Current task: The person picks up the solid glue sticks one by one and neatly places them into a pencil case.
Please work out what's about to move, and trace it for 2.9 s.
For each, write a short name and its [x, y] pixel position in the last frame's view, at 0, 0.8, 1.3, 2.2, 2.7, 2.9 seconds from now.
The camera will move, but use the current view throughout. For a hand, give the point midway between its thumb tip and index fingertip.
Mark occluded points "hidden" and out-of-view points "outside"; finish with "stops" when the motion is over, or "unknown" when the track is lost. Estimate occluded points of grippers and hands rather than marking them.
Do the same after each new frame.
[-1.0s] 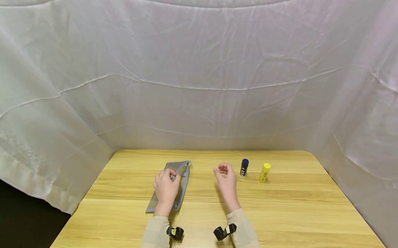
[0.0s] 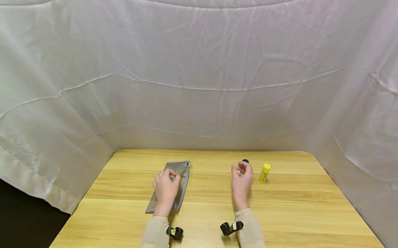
right hand: [237, 164] [245, 165] stops

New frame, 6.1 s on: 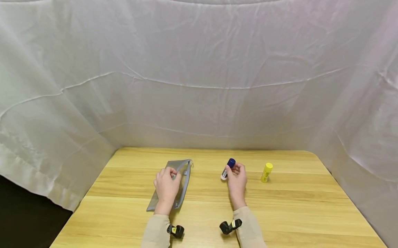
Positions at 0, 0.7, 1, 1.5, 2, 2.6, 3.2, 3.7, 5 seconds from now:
blue glue stick: [228, 169] [221, 170] [218, 171] [214, 172] [212, 172] [209, 173] [202, 176] [199, 178] [190, 183]
right hand: [231, 165] [225, 166] [221, 166] [217, 167] [215, 168] [212, 169] [206, 171] [203, 173] [194, 177]

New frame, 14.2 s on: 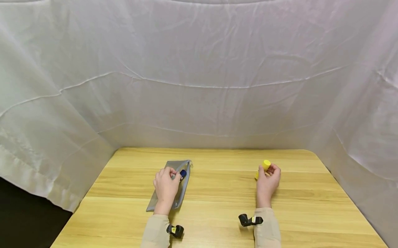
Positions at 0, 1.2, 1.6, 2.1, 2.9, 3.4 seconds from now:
yellow glue stick: [264, 169] [252, 168] [247, 167] [241, 167] [233, 167] [228, 168]
right hand: [267, 165] [256, 163] [250, 162] [244, 162] [236, 162] [231, 163]

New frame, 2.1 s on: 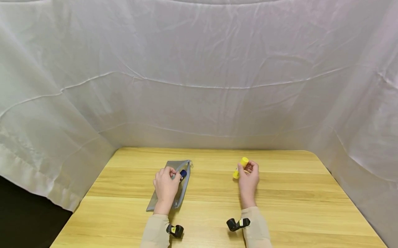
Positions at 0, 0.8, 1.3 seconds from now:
yellow glue stick: [241, 167] [233, 168] [229, 168]
right hand: [245, 162] [237, 163] [231, 163]

